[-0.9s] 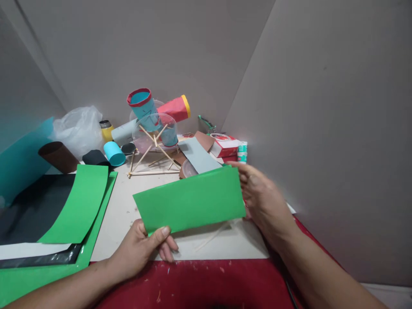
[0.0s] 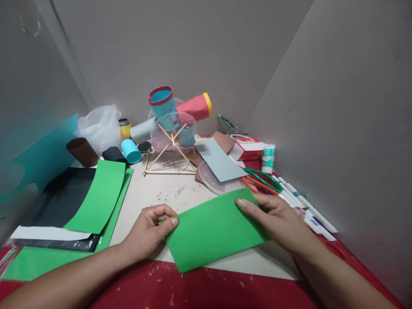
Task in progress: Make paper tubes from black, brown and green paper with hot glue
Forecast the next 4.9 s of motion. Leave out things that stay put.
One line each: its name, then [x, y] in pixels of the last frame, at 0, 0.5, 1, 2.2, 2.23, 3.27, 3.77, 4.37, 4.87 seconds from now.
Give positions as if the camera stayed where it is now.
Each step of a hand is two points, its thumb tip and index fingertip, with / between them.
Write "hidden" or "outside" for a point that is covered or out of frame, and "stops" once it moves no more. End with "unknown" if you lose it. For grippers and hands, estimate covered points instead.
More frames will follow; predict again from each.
folded green paper sheet: [216, 228] [233, 257] [222, 206] [222, 270] [221, 268] [202, 221] [195, 216] [196, 218] [224, 257]
left hand: [182, 219]/[179, 226] [220, 254]/[212, 265] [214, 192]/[210, 195] [219, 210]/[203, 224] [217, 206]/[198, 220] unknown
right hand: [235, 203]/[228, 210] [244, 227]/[255, 243] [256, 203]/[242, 217] [220, 226]/[228, 244] [221, 225]/[231, 244] [225, 213]/[233, 231] [217, 215]/[207, 217] [229, 220]/[214, 222] [227, 223]/[222, 234]

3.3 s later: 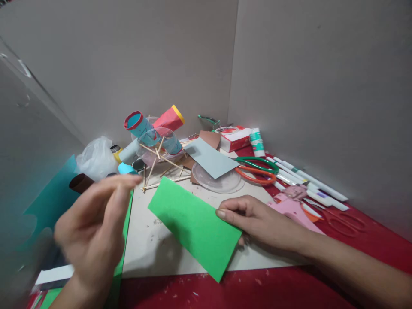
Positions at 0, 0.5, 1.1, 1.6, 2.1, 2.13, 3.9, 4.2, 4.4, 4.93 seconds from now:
folded green paper sheet: [195, 227] [193, 223] [189, 225] [221, 259] [233, 264] [234, 263] [192, 183] [191, 190] [189, 188] [185, 181]
right hand: [212, 214]/[228, 230] [209, 217]/[206, 221] [216, 220]/[208, 224] [216, 223]/[218, 235] [215, 226]/[236, 235] [216, 226]/[237, 235] unknown

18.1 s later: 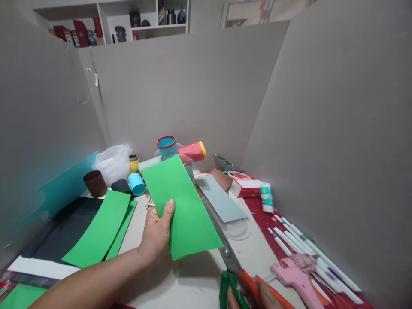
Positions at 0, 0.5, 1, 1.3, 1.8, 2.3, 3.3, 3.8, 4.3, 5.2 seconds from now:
folded green paper sheet: [180, 207] [179, 207] [186, 216] [185, 216] [184, 217] [186, 216] [187, 218] [187, 220] [185, 222] [198, 232]
large scissors with orange and green handles: hidden hidden hidden [245, 274] [245, 273] [250, 271] [249, 265] [243, 266] [247, 266] [254, 267]
left hand: [175, 200]/[179, 198] [174, 201]/[178, 200] [180, 211]/[183, 209] [181, 211]/[182, 208] [184, 209]/[184, 210] [186, 208]/[182, 210] [187, 210]/[186, 212] [184, 208]/[177, 205] [178, 206]/[174, 203] [193, 219]/[190, 218]

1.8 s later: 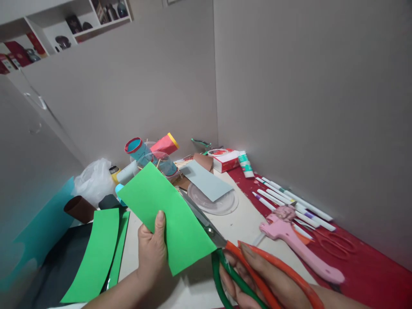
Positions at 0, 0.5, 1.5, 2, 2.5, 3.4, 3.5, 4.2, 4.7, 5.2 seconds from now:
folded green paper sheet: [167, 217] [168, 216] [171, 217] [171, 219] [172, 221] [185, 226] [185, 226] [188, 231] [190, 235] [191, 234]
large scissors with orange and green handles: [230, 251] [232, 247] [231, 242] [229, 244] [232, 243] [238, 241] [239, 241] [239, 240] [239, 240] [240, 236]
left hand: [163, 211]/[168, 209] [165, 209]/[166, 211] [166, 210]/[170, 211] [164, 209]/[160, 207] [160, 208]/[158, 206] [176, 216]/[176, 215] [176, 216]/[176, 214] [178, 222]/[179, 218] [182, 224]/[183, 220] [182, 223]/[183, 220]
right hand: [231, 238]/[228, 293] [230, 230]/[229, 289] [230, 229]/[234, 280] [237, 234]/[223, 281] unknown

